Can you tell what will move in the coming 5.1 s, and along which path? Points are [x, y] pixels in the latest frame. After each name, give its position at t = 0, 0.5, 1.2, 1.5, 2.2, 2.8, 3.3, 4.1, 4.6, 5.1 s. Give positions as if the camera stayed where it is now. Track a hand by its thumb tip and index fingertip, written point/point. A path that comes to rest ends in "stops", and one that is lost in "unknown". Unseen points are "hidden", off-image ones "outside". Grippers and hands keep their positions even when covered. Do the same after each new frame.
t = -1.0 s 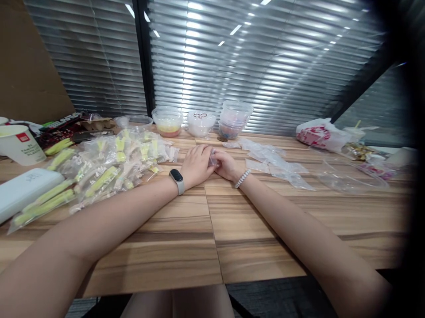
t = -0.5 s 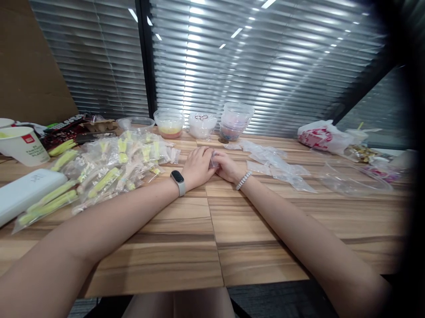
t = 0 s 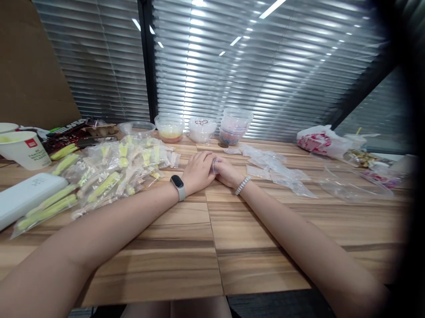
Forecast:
left hand: [214, 170]/[218, 159] [213, 169]/[217, 163] [212, 167]/[216, 165] [214, 171]/[220, 161] [212, 169]/[217, 156] [211, 169]/[217, 161] [215, 170]/[218, 162] [222, 177]/[221, 161] [223, 179]/[221, 161] [220, 177]/[222, 162]

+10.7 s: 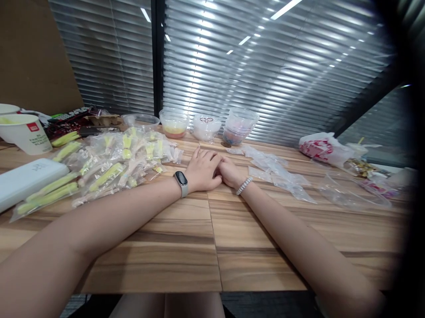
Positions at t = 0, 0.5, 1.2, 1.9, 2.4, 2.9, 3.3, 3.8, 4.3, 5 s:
small clear plastic packet: hidden hidden hidden hidden [222, 167] [222, 166] [220, 165] [218, 165] [218, 161] [216, 161]
left hand: [220, 176]/[224, 161] [226, 178]/[225, 161] [219, 176]/[225, 160] [225, 177]/[226, 160] [221, 174]/[225, 158] [222, 173]/[222, 161] [221, 170]/[221, 161] [219, 167]/[220, 162] [218, 167]/[218, 157] [216, 167]/[215, 157]
right hand: [211, 164]/[208, 161] [211, 164]/[208, 161] [211, 165]/[209, 161] [210, 164]/[209, 160] [215, 164]/[213, 155] [217, 167]/[211, 154] [217, 169]/[211, 155] [216, 168]/[210, 155] [221, 164]/[212, 155] [222, 161]/[212, 155]

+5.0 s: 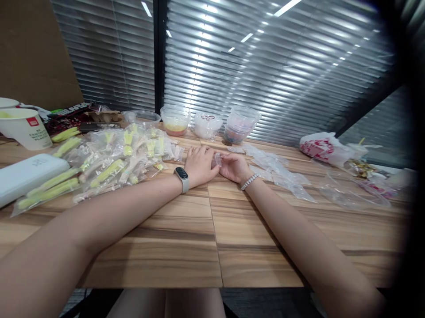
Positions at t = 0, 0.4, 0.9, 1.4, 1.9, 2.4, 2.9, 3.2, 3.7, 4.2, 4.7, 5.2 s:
right hand: [223, 159]/[213, 153] [221, 160]/[212, 153] [220, 161]/[211, 151] [218, 162]/[211, 152] [215, 162]/[211, 154] [221, 157]/[211, 151] [222, 160]/[212, 150] [217, 163]/[211, 154] stops

